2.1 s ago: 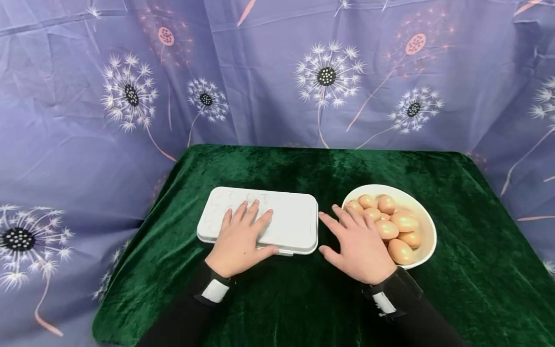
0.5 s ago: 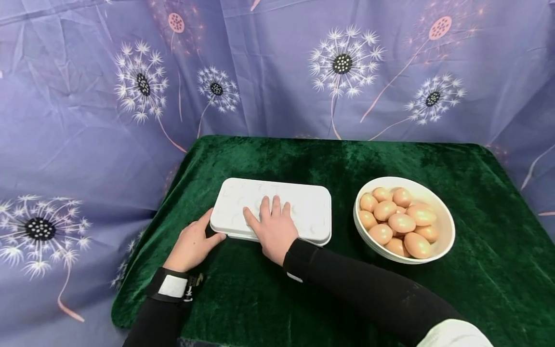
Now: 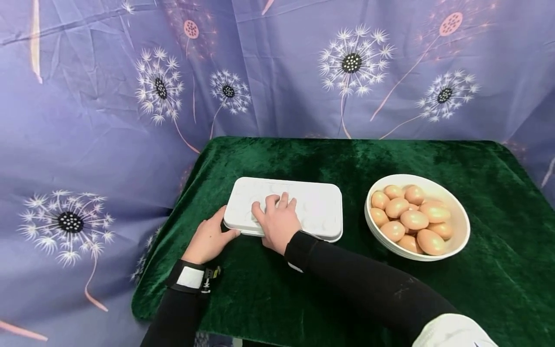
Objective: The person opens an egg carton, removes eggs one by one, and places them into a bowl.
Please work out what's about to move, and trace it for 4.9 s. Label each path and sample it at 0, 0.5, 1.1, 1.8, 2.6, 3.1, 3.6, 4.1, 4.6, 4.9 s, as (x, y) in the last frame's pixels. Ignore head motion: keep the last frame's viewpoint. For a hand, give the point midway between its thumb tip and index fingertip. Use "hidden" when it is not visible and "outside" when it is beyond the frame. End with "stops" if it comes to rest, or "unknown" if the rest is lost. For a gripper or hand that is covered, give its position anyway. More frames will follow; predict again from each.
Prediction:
white plastic egg carton: (284, 209) (284, 209) (285, 209) (285, 210) (281, 206) (284, 202) (285, 187) stops
right hand: (263, 219) (265, 219) (264, 226) (306, 230) (310, 217) (316, 177) (321, 132) (325, 126) (331, 128) (332, 133)

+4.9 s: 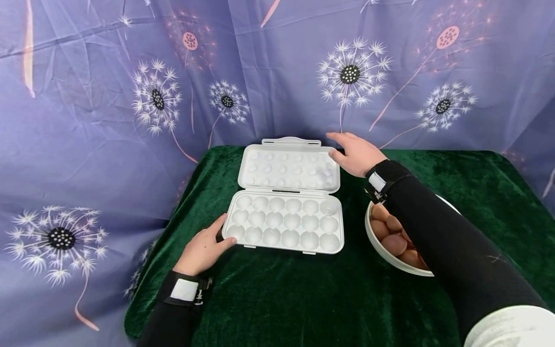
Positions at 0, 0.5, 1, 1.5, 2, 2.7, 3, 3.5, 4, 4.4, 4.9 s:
white plastic egg carton: (285, 196) (287, 196) (287, 197) (287, 197) (286, 194) (283, 196) (283, 200) (284, 202) (284, 204) (285, 211) (285, 212)
right hand: (331, 143) (336, 146) (339, 148) (334, 151) (337, 145) (336, 150) (338, 159) (337, 166) (339, 176) (337, 186) (338, 182)

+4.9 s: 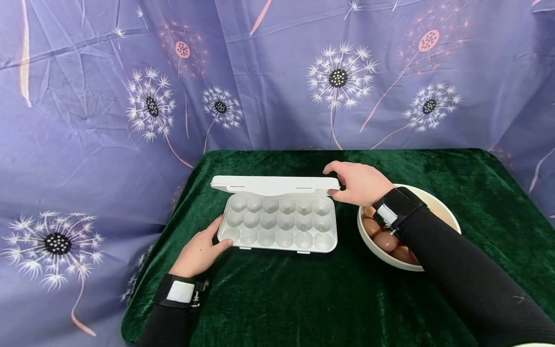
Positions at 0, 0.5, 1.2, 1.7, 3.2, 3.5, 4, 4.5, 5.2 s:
white plastic egg carton: (277, 212) (277, 208) (278, 201) (277, 202) (279, 198) stops
brown egg: hidden hidden hidden hidden (408, 229) (408, 229) (409, 228) (408, 227) (347, 229)
left hand: (230, 227) (229, 228) (230, 228) (230, 228) (240, 221) (280, 219) (333, 222) (347, 225) (351, 230)
right hand: (329, 182) (335, 181) (332, 168) (328, 170) (379, 186) (404, 205) (412, 233) (411, 231) (347, 223)

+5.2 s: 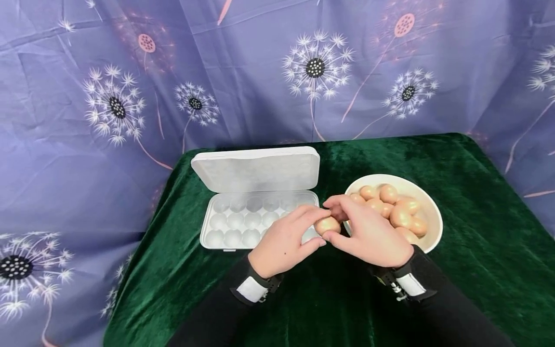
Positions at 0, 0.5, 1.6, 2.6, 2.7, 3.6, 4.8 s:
brown egg: (327, 227) (292, 229) (214, 237) stops
brown egg: (407, 237) (407, 237) hidden hidden hidden (403, 238) (322, 242)
left hand: (332, 227) (299, 230) (220, 230) (284, 225) (295, 226) (339, 234) (330, 246)
right hand: (327, 221) (318, 221) (356, 211) (381, 214) (386, 215) (398, 235) (318, 227)

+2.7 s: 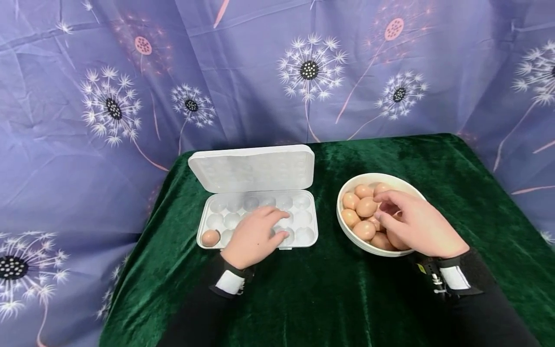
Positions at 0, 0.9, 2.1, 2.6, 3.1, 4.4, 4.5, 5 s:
brown egg: hidden (396, 233) (318, 237) (256, 231) (229, 235) stops
left hand: (292, 224) (335, 231) (325, 242) (262, 232) (235, 235) (285, 227) (292, 227) (313, 227)
right hand: (379, 211) (391, 231) (314, 223) (319, 223) (328, 220) (387, 207) (391, 206) (392, 205)

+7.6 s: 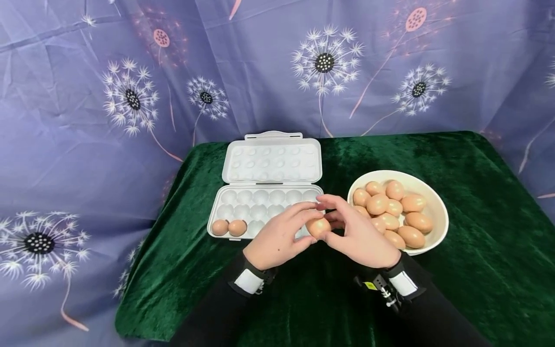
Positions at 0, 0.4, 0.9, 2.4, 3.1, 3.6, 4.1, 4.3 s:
brown egg: (318, 227) (286, 224) (253, 225) (257, 227) stops
brown egg: (376, 227) (376, 227) (376, 227) (376, 227) (371, 227) (372, 225) (339, 221) (329, 224)
left hand: (322, 228) (293, 226) (262, 225) (324, 224) (337, 231) stops
right hand: (320, 217) (308, 222) (304, 223) (373, 218) (371, 224) (374, 217) (347, 213) (336, 214)

